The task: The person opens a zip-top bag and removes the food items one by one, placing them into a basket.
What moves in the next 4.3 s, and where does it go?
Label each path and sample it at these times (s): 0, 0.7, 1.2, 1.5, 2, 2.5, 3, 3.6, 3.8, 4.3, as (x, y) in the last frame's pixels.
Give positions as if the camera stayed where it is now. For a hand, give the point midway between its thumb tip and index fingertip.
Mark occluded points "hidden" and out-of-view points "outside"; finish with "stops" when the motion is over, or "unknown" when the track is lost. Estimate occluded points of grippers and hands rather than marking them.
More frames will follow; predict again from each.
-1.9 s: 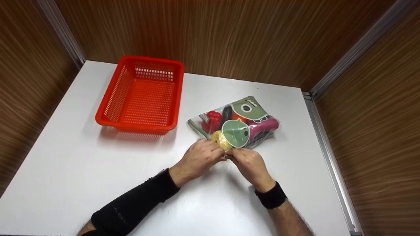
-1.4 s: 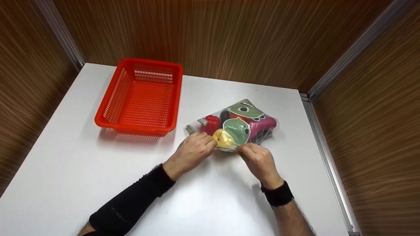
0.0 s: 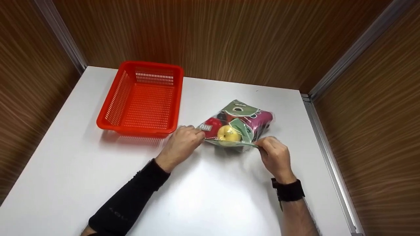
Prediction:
printed zip-top bag: (235, 125) (235, 127) (235, 127) (234, 128) (232, 133) stops
yellow-orange peach: (229, 135) (227, 144) (223, 151) (228, 154) (223, 152) (218, 154) (213, 156) (206, 144) (187, 122) (159, 112)
red bell pepper: (212, 127) (214, 130) (210, 135) (213, 136) stops
left hand: (206, 137) (215, 141) (215, 141) (213, 141) (203, 135) (223, 154) (216, 154) (212, 143) (194, 123) (167, 109)
right hand: (261, 142) (233, 142) (223, 143) (230, 142) (245, 137) (235, 131) (233, 136) (237, 131) stops

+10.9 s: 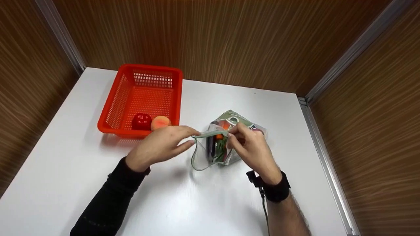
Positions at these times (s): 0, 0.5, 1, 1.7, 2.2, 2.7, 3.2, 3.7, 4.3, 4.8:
carrot with green top: (220, 139) (220, 139) (220, 139) (220, 139) (220, 139) (218, 134) (219, 131) (218, 134) (210, 140) (211, 139)

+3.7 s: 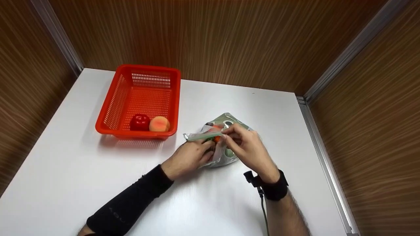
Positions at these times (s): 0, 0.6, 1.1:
carrot with green top: (216, 134) (208, 140) (209, 139)
left hand: (216, 149) (213, 141) (206, 144)

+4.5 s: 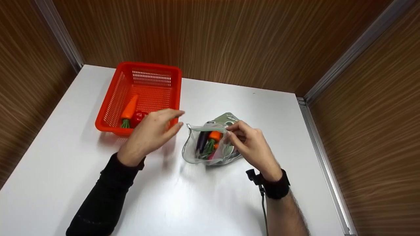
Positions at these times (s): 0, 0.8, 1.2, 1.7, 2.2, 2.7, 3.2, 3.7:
dark purple eggplant: (201, 142) (201, 142) hidden hidden hidden (206, 133) (210, 135) (204, 131)

